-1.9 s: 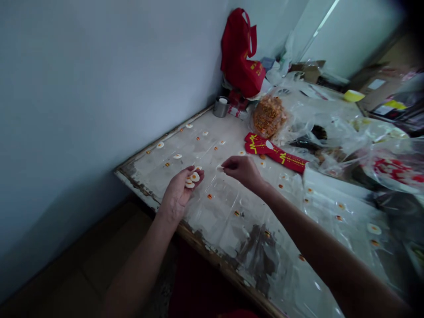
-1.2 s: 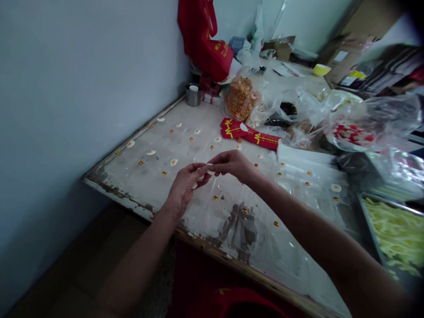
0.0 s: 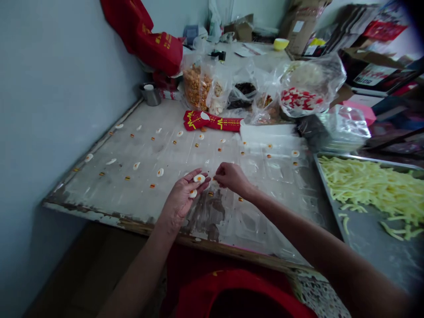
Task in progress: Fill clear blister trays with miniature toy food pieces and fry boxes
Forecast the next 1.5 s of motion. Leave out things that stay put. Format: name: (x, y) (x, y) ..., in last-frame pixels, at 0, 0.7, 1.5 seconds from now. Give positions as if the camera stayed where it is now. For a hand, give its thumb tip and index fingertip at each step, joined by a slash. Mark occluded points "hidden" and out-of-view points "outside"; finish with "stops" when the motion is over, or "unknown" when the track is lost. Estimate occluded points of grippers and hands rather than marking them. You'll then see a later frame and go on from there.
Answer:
handful of toy fried eggs: (197, 184) (230, 178) (240, 180)
left hand: (203, 182)/(201, 170) (240, 176)/(241, 168) (253, 162)/(254, 165)
right hand: (215, 177)/(218, 176) (249, 181)/(253, 177) (286, 193)/(278, 194)

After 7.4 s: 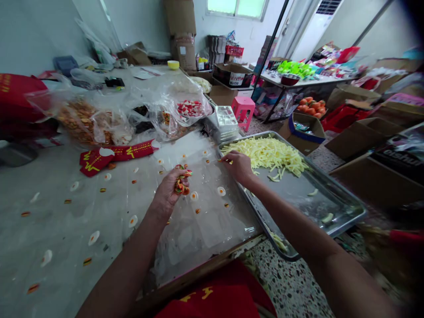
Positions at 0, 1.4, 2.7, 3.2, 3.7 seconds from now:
handful of toy pizzas: (182, 182) (166, 189) (134, 205) (101, 219) (109, 223)
round toy pizza: (222, 160) hidden (211, 160) stops
round toy pizza: hidden hidden (139, 191) (140, 178) hidden
left hand: (187, 173)/(182, 172) (172, 174)/(172, 177) (134, 189)/(135, 191) (103, 199)/(106, 201) (110, 202)/(116, 204)
right hand: (224, 162)/(222, 161) (191, 160)/(193, 159) (133, 190)/(136, 193) (140, 176)/(143, 176) (100, 203)/(104, 203)

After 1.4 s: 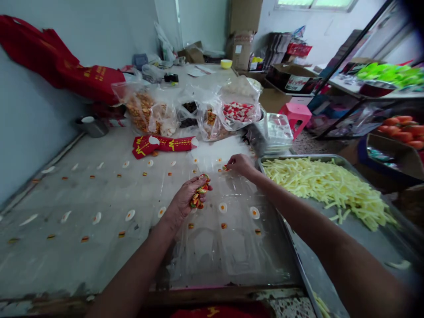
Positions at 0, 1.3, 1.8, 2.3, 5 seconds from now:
handful of toy pizzas: (199, 193) (168, 199) (140, 202) (145, 208) (59, 239)
round toy pizza: hidden (175, 187) (176, 171) hidden hidden
left hand: (209, 180)/(208, 181) (171, 183)/(171, 185) (145, 185)/(147, 187) (149, 189)/(153, 192) (64, 224)/(61, 220)
right hand: (226, 166)/(228, 166) (171, 185)/(172, 188) (176, 169)/(179, 170) (142, 188)/(145, 188) (78, 205)/(85, 196)

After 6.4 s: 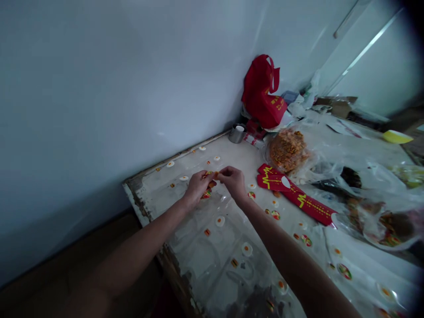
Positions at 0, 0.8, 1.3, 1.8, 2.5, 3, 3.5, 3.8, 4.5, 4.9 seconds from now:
handful of toy pizzas: (209, 186) (190, 178) (175, 171) (164, 197) (139, 198) (156, 200) (161, 194) (175, 203) (181, 218) (169, 222)
round toy pizza: hidden (205, 160) (199, 153) stops
round toy pizza: hidden hidden hidden (176, 183) (166, 172) stops
round toy pizza: hidden hidden hidden hidden hidden hidden hidden (186, 197) (195, 206) (197, 209)
left hand: (216, 173)/(215, 178) (196, 167)/(199, 169) (184, 164)/(184, 155) (173, 181)/(175, 174) (147, 186)/(147, 174) (161, 184)/(161, 180) (160, 181)/(159, 178) (171, 193)/(172, 194) (189, 206)/(185, 204) (179, 210)/(178, 208)
right hand: (219, 173)/(219, 174) (202, 157)/(202, 158) (194, 151)/(197, 156) (174, 181)/(175, 181) (167, 174)/(164, 176) (178, 184)/(181, 184) (166, 194)/(171, 194) (181, 197)/(184, 198) (194, 207)/(198, 206) (203, 217)/(195, 217)

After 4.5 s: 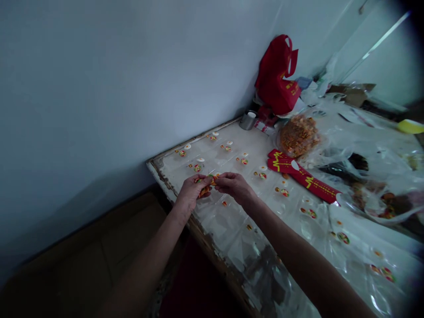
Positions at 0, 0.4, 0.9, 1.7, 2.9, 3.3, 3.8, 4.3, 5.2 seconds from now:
handful of toy pizzas: (205, 188) (196, 190) (217, 195) (259, 215) (284, 250) (291, 265) (339, 298) (357, 310) outside
round toy pizza: hidden hidden hidden hidden (331, 272) (302, 269) hidden hidden (342, 293)
left hand: (212, 178)/(208, 177) (205, 180)/(201, 180) (222, 190)/(224, 185) (264, 209)/(265, 202) (300, 249)/(291, 239) (319, 273)/(298, 258) (364, 299)/(349, 293) (382, 312)/(367, 308) outside
right hand: (217, 179)/(219, 179) (222, 190)/(214, 191) (238, 202)/(239, 200) (267, 205)/(268, 209) (338, 282)/(330, 276) (320, 283)/(307, 271) outside outside/(371, 313) outside

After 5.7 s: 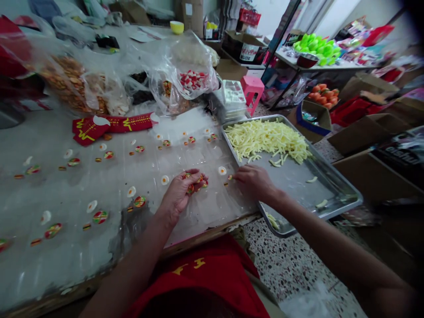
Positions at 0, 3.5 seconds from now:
round toy pizza: (231, 178) (235, 192)
left hand: (202, 175)/(200, 171) (139, 67)/(133, 71)

